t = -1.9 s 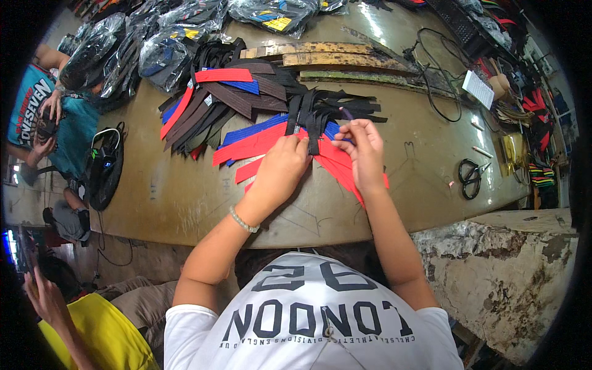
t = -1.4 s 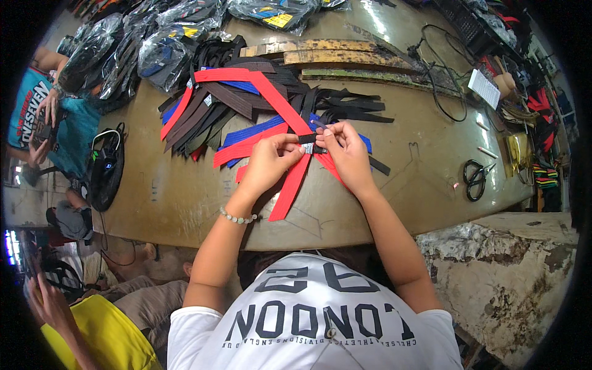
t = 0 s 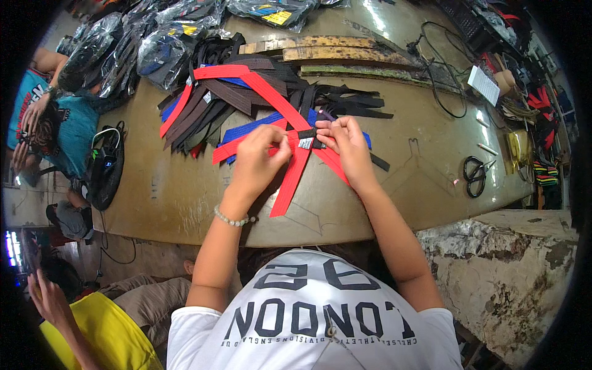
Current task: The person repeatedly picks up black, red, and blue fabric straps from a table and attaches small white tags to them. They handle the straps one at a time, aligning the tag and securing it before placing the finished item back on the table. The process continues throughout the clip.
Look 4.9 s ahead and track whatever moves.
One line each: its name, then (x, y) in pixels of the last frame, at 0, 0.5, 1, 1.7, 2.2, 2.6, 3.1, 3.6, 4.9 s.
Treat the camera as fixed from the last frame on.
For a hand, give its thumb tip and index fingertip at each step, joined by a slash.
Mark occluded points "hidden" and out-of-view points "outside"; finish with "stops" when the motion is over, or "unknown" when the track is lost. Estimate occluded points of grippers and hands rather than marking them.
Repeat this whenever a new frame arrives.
red V-shaped strap with black tail and tag: (305, 142) (302, 140) (303, 133) (268, 32) (195, 75) stops
red V-shaped strap with black tail and tag: hidden hidden hidden (308, 137) (312, 140) (305, 134) (304, 131) (305, 132) (298, 130)
small purple thread snips: (327, 116) (386, 104) (430, 99) (422, 98) (417, 96) (330, 118) (315, 125) (312, 128) (306, 127)
left hand: (283, 142)/(279, 140) (405, 175)/(402, 170) (345, 167)/(362, 146) (244, 37)/(246, 26) (309, 141)/(301, 126) (310, 140)/(299, 130) (298, 128)/(296, 128) (292, 120)/(292, 121) (293, 142)/(293, 144)
right hand: (335, 121)/(331, 126) (367, 105)/(361, 110) (433, 106)/(427, 108) (424, 103)/(420, 106) (416, 104)/(412, 106) (331, 127)/(332, 126) (320, 134)/(324, 135) (316, 133)/(322, 135) (308, 130)/(311, 130)

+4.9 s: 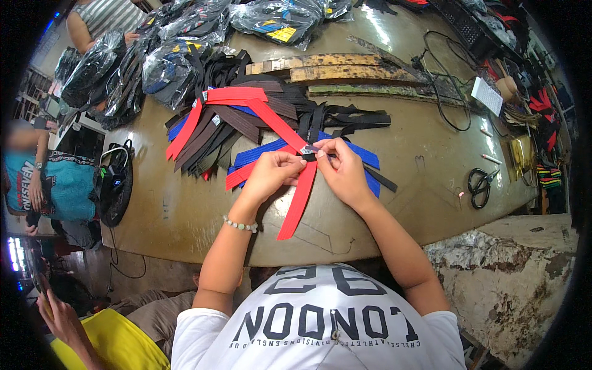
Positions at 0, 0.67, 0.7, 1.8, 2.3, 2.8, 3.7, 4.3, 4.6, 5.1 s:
red V-shaped strap with black tail and tag: (308, 154) (307, 156) (307, 157) (308, 157) (314, 161) (199, 93) (203, 94) stops
small purple thread snips: (315, 149) (316, 152) (316, 152) (315, 153) (376, 122) (364, 125) (333, 143) (325, 152) (334, 140) (333, 141)
left hand: (303, 163)/(302, 164) (300, 166)/(296, 166) (300, 166)/(296, 166) (303, 177)/(297, 177) (326, 170)/(322, 158) (198, 80)/(191, 77) (321, 152)/(315, 150) (312, 147)/(308, 150) (309, 193)/(302, 196) (311, 165)/(317, 147)
right hand: (318, 152)/(320, 151) (314, 165)/(318, 157) (313, 165)/(318, 158) (320, 155)/(324, 155) (384, 127)/(377, 131) (369, 132)/(363, 138) (338, 151)/(339, 152) (325, 158)/(333, 158) (338, 147)/(339, 150) (381, 128)/(371, 134)

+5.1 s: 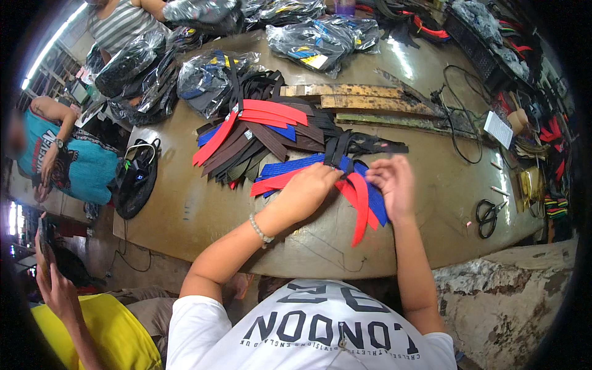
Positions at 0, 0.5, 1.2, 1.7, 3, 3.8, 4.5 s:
red V-shaped strap with black tail and tag: (340, 176) (346, 176) (338, 178) (337, 178) (344, 155) (251, 93) (251, 93)
red V-shaped strap with black tail and tag: (327, 170) (327, 170) (327, 170) (327, 170) (327, 170) (330, 174) (338, 181)
small purple thread snips: (354, 166) (354, 166) (340, 174) (340, 176) (419, 147) (357, 163) (348, 168)
left hand: (332, 186)/(339, 170) (339, 177)/(333, 176) (328, 174)/(323, 178) (328, 173)/(320, 176) (356, 178)/(355, 166) (326, 175)/(313, 157) (328, 171)/(323, 172)
right hand: (399, 157)/(389, 162) (362, 166)/(359, 168) (344, 179)/(349, 179) (342, 182)/(348, 180) (426, 155)/(418, 158) (364, 167)/(363, 170) (351, 174)/(356, 176)

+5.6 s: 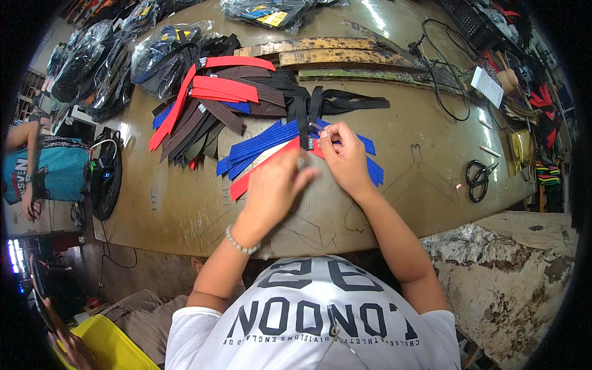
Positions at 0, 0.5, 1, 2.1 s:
red V-shaped strap with black tail and tag: (307, 144) (308, 126) (312, 136) (313, 135)
small purple thread snips: (316, 128) (378, 106) (316, 131) (329, 118)
left hand: (312, 180)/(301, 164) (299, 144)/(296, 138) (299, 145)/(294, 145) (292, 144)/(289, 127)
right hand: (322, 132)/(326, 137) (387, 112)/(379, 117) (320, 137)/(324, 140) (331, 131)/(331, 131)

